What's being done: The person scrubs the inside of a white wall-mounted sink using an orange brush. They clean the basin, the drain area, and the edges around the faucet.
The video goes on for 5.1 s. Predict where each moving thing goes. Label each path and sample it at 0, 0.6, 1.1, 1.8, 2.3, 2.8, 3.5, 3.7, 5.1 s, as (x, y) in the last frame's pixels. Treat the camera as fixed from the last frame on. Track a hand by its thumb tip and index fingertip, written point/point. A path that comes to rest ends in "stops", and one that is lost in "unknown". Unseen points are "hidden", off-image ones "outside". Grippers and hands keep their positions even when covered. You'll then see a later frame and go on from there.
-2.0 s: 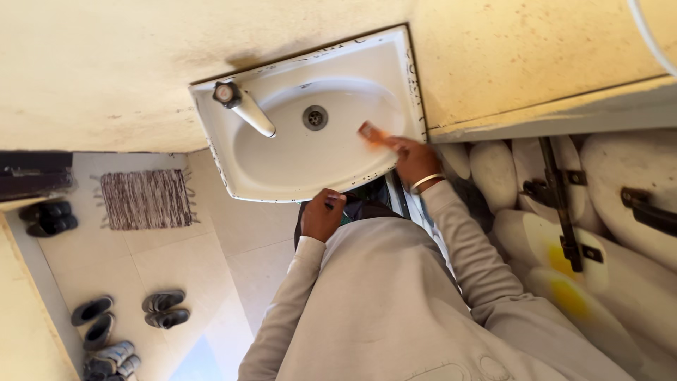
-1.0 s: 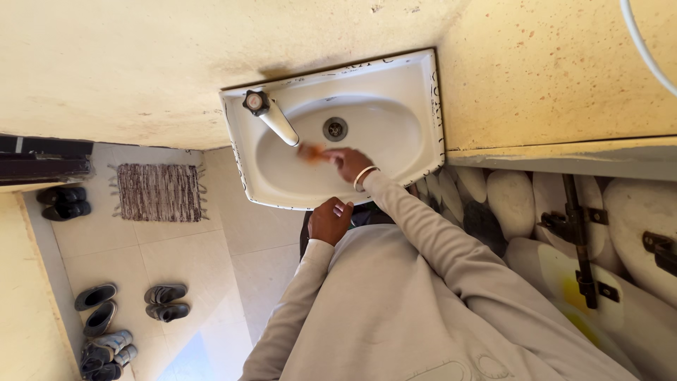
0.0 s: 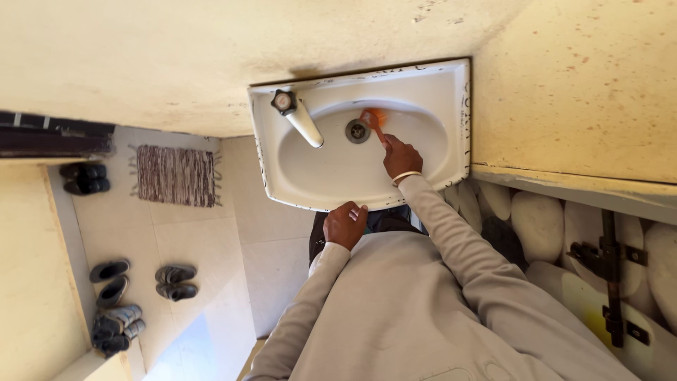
orange scrub brush: (377, 127) (365, 144) (378, 128) (350, 134) (329, 138) (355, 122) (403, 122) (350, 126) (336, 137)
right hand: (384, 143)/(379, 136) (381, 148)/(373, 147) (386, 141)/(386, 143) (357, 141)/(359, 144) (352, 144)/(346, 143) (370, 127)/(373, 129) (408, 133)/(410, 134) (362, 136)/(361, 137) (349, 151)/(339, 141)

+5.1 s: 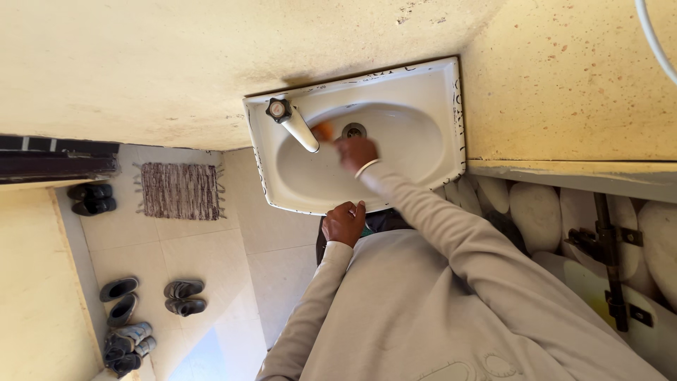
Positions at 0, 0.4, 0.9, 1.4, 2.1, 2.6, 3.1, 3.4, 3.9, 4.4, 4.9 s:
orange scrub brush: (329, 139) (327, 164) (346, 147) (361, 147) (356, 168) (371, 156) (387, 153) (389, 135) (368, 156) (352, 158) (362, 157)
right hand: (343, 152)/(333, 142) (339, 165)/(338, 165) (358, 153)/(355, 157) (373, 150)/(373, 156) (369, 168)/(369, 169) (379, 162)/(374, 154) (396, 156)/(389, 153) (403, 141)/(396, 137) (383, 154)/(371, 148) (364, 158)/(355, 155) (371, 160)/(363, 156)

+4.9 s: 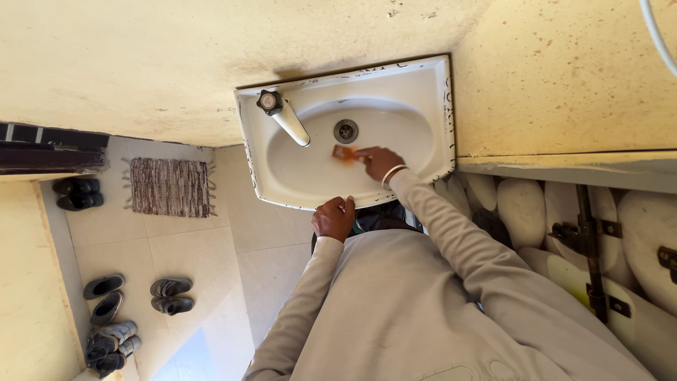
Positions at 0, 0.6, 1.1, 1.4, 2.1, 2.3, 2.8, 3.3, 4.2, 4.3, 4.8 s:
orange scrub brush: (353, 156) (314, 155) (335, 140) (298, 163) (296, 173) (320, 155) (332, 145) (335, 155) (353, 146) (329, 165) (332, 176)
right hand: (362, 159)/(354, 154) (326, 161)/(317, 152) (341, 147)/(337, 141) (317, 161)/(307, 160) (310, 171)/(304, 168) (328, 157)/(322, 155) (339, 152)/(333, 146) (342, 160)/(335, 155) (361, 156)/(354, 149) (344, 167)/(336, 162) (345, 176)/(337, 175)

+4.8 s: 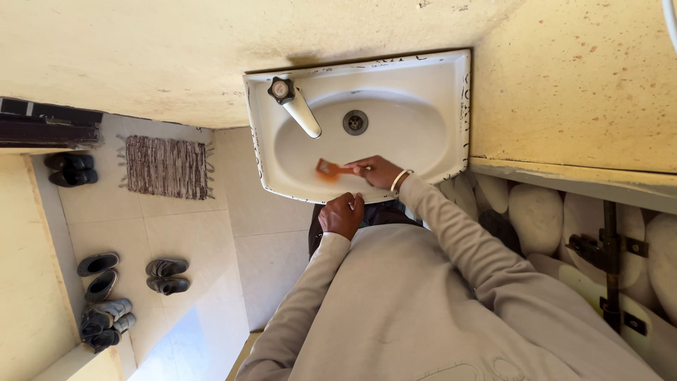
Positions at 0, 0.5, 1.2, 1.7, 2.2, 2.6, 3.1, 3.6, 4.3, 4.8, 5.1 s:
orange scrub brush: (338, 169) (350, 166) (346, 167) (352, 162) (382, 151) (353, 147) (336, 127) (344, 140) (384, 153) (400, 142) (364, 141)
right hand: (352, 170)/(344, 168) (359, 165)/(352, 161) (356, 169)/(347, 165) (363, 162)/(355, 159) (395, 154)/(387, 153) (363, 152)/(355, 146) (346, 135)/(334, 126) (356, 145)/(350, 140) (392, 152)/(385, 150) (410, 152)/(402, 144) (374, 149)/(364, 140)

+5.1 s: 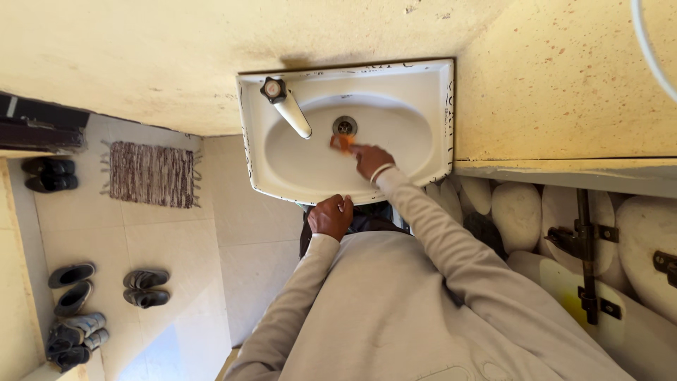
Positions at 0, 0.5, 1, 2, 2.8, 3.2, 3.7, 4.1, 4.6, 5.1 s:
orange scrub brush: (350, 146) (399, 113) (407, 93) (431, 90) (376, 92) (308, 93) (307, 91) (319, 97) (329, 99) (298, 93)
right hand: (359, 154)/(349, 146) (414, 129)/(411, 113) (415, 119)/(414, 96) (437, 113)/(437, 97) (391, 113)/(384, 95) (323, 105)/(315, 94) (322, 98)/(314, 87) (338, 109)/(330, 99) (347, 108)/(340, 99) (315, 110)/(311, 98)

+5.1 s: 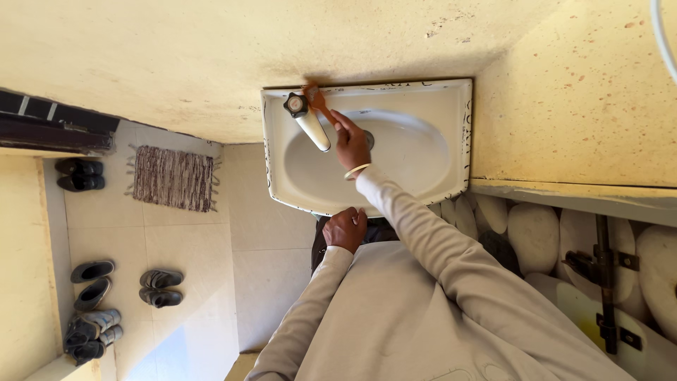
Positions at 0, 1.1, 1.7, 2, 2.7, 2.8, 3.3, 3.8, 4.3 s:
orange scrub brush: (323, 108) (331, 103) (341, 122) (332, 106) (347, 122) (330, 132) (279, 119) (286, 130) (287, 116)
left hand: (362, 210)/(357, 221) (363, 211)/(357, 224) (363, 210)/(357, 223) (364, 211)/(358, 224) (364, 212)/(358, 225) (364, 214)/(358, 224) (367, 227)/(355, 224) stops
right hand: (338, 125)/(334, 113) (352, 111)/(344, 104) (358, 129)/(349, 119) (348, 118)/(342, 109) (365, 137)/(354, 140) (348, 156)/(341, 159) (289, 137)/(285, 144) (297, 148)/(294, 160) (295, 135)/(289, 145)

